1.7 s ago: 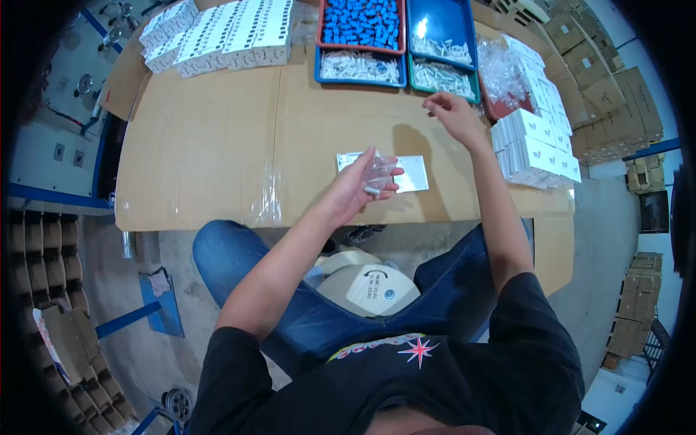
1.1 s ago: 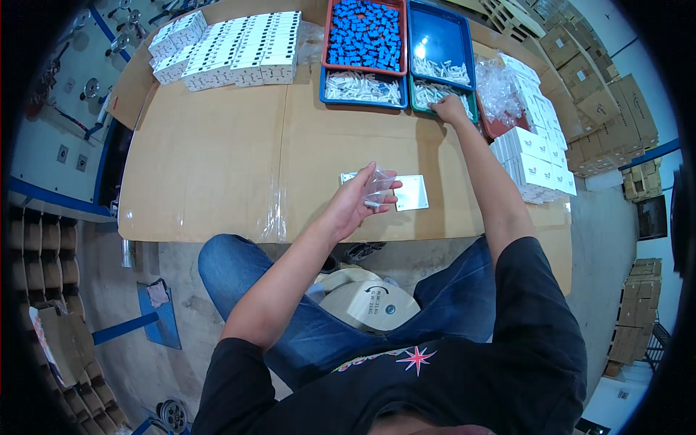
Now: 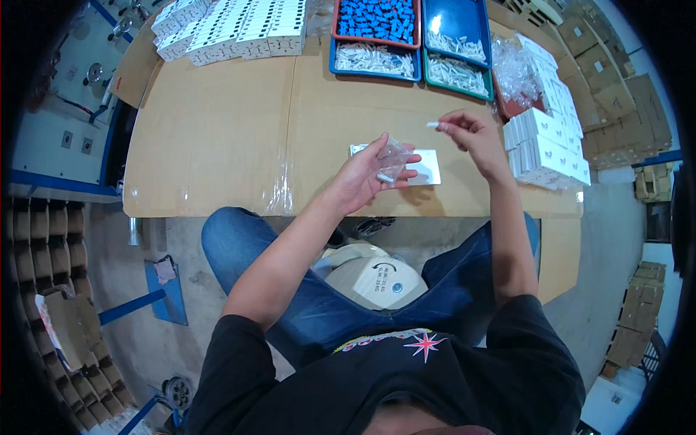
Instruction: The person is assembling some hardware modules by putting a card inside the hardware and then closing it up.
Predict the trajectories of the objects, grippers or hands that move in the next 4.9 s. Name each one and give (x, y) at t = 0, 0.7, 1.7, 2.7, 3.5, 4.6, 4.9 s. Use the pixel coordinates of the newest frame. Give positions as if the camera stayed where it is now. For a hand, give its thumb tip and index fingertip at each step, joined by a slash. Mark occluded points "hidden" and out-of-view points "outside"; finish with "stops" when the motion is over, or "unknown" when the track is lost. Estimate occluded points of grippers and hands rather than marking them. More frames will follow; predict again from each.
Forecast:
small clear plastic bag: (390, 162) (391, 174) (387, 177) (387, 164) (381, 150) (390, 182) (389, 177)
small white plastic piece: (433, 124) (399, 161) hidden hidden hidden hidden hidden
small white plastic piece: hidden hidden hidden hidden (419, 68) (398, 172) hidden
left hand: (384, 133)/(412, 148) (389, 145)/(406, 157) (391, 150)/(405, 162) (382, 139)/(404, 152) (371, 127)/(397, 139) (396, 155)/(408, 167) (392, 149)/(408, 165)
right hand: (442, 126)/(440, 124) (406, 166)/(402, 160) (395, 185)/(397, 185) (417, 112)/(414, 110) (419, 72)/(419, 69) (402, 174)/(402, 169) (400, 182)/(399, 174)

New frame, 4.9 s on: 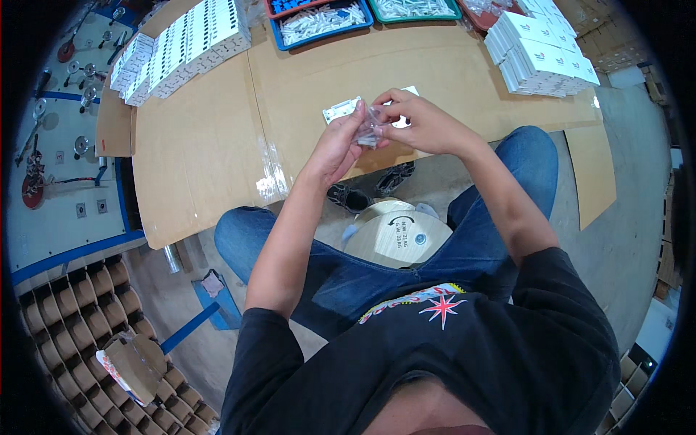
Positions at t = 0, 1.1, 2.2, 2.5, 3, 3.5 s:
small clear plastic bag: (368, 129) (363, 108) (365, 116) (366, 119) (367, 125) (367, 130)
left hand: (360, 101)/(386, 111) (348, 99)/(356, 95) (354, 103)/(359, 100) (352, 104)/(358, 103) (361, 107)/(363, 105) (364, 110)/(365, 113)
right hand: (380, 132)/(378, 123) (382, 103)/(378, 102) (377, 102)/(375, 101) (374, 103)/(372, 104) (375, 109)/(371, 108) (374, 111)/(372, 110)

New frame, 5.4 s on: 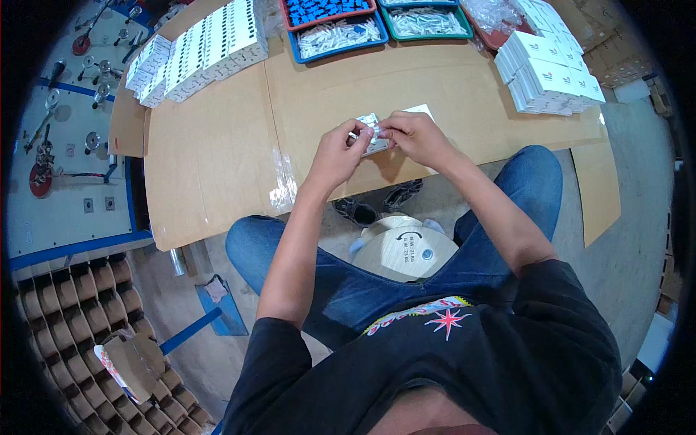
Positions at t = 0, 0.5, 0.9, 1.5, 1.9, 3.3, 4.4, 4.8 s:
small clear plastic bag: (376, 137) (371, 138) (362, 120) (360, 132) (360, 140) (358, 146) stops
white square box base with parts: (369, 133) (369, 133) (369, 133) (369, 133) (369, 133) (360, 144) stops
left hand: (369, 133)/(368, 135) (369, 136)/(370, 138) (354, 126)/(351, 120) (354, 142)/(348, 132) (351, 142)/(350, 137) (351, 149)/(345, 143) (381, 163)/(340, 130) (380, 163)/(342, 131)
right hand: (384, 133)/(376, 126) (385, 137)/(377, 134) (377, 118)/(370, 110) (376, 131)/(373, 126) (376, 135)/(374, 130) (371, 157)/(374, 150) (386, 63)/(384, 59) outside

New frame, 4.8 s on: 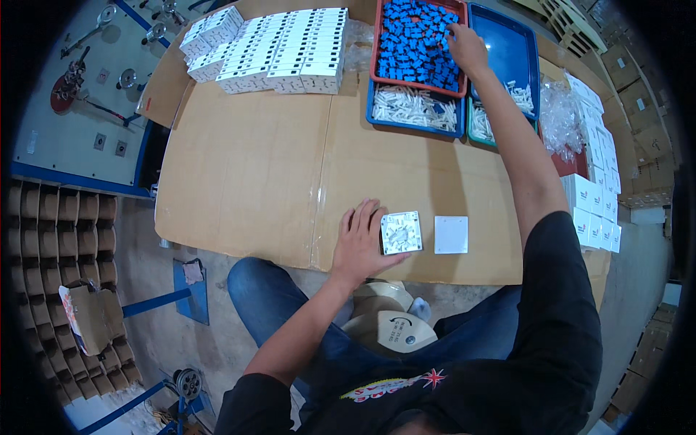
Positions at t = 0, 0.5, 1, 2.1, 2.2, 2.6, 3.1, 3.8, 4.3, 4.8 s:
small clear plastic bag: (400, 234) (400, 234) (400, 234) (400, 234) (400, 234) (400, 234) (400, 234) (400, 234) (402, 273) (416, 283)
small blue connector: hidden (449, 33) (422, 211) (401, 218) (395, 217) (391, 220) (390, 220) (386, 215) (417, 245) (438, 263)
white square box base with parts: (400, 232) (400, 232) (400, 232) (400, 234) (400, 235) (398, 235) (397, 233) (403, 231) (404, 272) (418, 283)
white square box lid: (451, 235) (451, 235) (451, 235) (451, 235) (451, 235) (451, 235) (451, 235) (445, 230) (490, 274) (476, 288)
left hand: (404, 255)/(382, 211) (411, 256)/(388, 213) (410, 252)/(383, 207) (407, 249)/(383, 208) (405, 250)/(383, 208) (402, 251)/(382, 210) (397, 249)/(382, 211) (400, 247)/(379, 206) (384, 249)/(412, 229) (398, 249)/(436, 244)
right hand: (446, 36)/(446, 27) (446, 39)/(448, 30) (432, 207)/(417, 201) (402, 227)/(404, 209) (398, 227)/(398, 209) (395, 227)/(392, 211) (393, 233)/(392, 217) (447, 238)/(463, 235) (500, 265)/(496, 252) (497, 275)/(477, 249)

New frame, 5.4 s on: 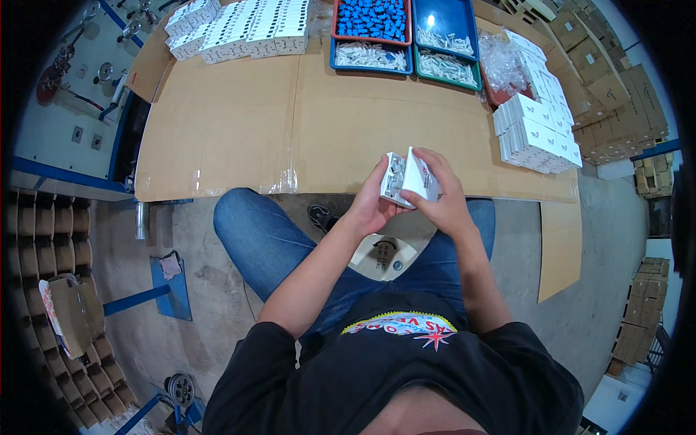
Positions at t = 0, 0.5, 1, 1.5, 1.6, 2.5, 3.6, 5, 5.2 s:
white square box base with parts: (396, 181) (391, 182) (392, 183) (394, 186) (394, 187) (394, 183) (394, 187) (410, 177) (409, 179)
white square box lid: (420, 178) (406, 182) (404, 183) (405, 186) (405, 187) (419, 185) (405, 187) (413, 179) (412, 181)
left hand: (384, 156)/(412, 161) (383, 157)/(407, 162) (385, 161)/(408, 159) (384, 165)/(407, 167) (384, 165)/(407, 168) (388, 160)/(409, 165) (384, 165)/(402, 167) (407, 184)/(406, 154) (404, 184)/(409, 166)
right hand: (404, 194)/(417, 152) (394, 207)/(405, 161) (392, 209)/(401, 163) (393, 214)/(400, 168) (394, 214)/(399, 170) (403, 205)/(414, 162) (392, 215)/(396, 172) (413, 189)/(414, 170) (413, 193)/(412, 174)

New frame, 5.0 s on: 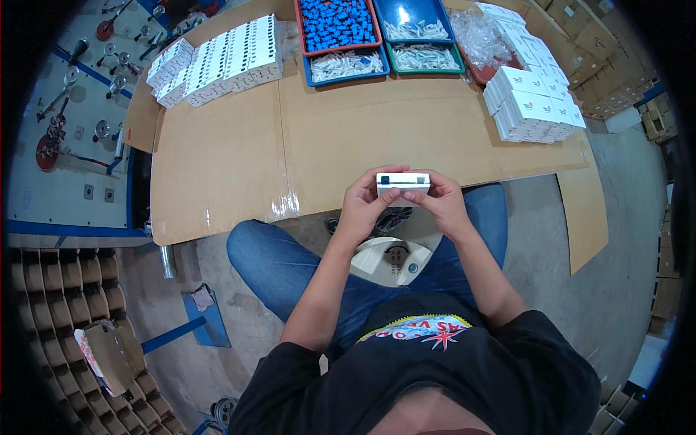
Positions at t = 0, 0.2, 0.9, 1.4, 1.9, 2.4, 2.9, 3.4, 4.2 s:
white square box base with parts: (402, 182) (402, 184) (406, 196) (402, 181) (428, 159) (386, 146) (290, 50) (231, 31) (212, 35)
white square box lid: (402, 185) (402, 187) (405, 197) (404, 181) (429, 158) (386, 144) (290, 48) (230, 30) (212, 35)
left hand: (399, 190)/(394, 160) (397, 191)/(399, 171) (397, 181)/(403, 165) (371, 169)/(395, 160) (327, 158)/(326, 148) (312, 156)/(295, 145) (320, 156)/(297, 147) (328, 155)/(304, 148) (331, 157)/(306, 148)
right hand: (408, 193)/(407, 173) (408, 197)/(405, 178) (412, 182)/(408, 178) (400, 199)/(409, 168) (424, 182)/(429, 166) (397, 158)/(400, 144) (300, 57)/(303, 47) (238, 31)/(244, 24) (218, 33)/(223, 28)

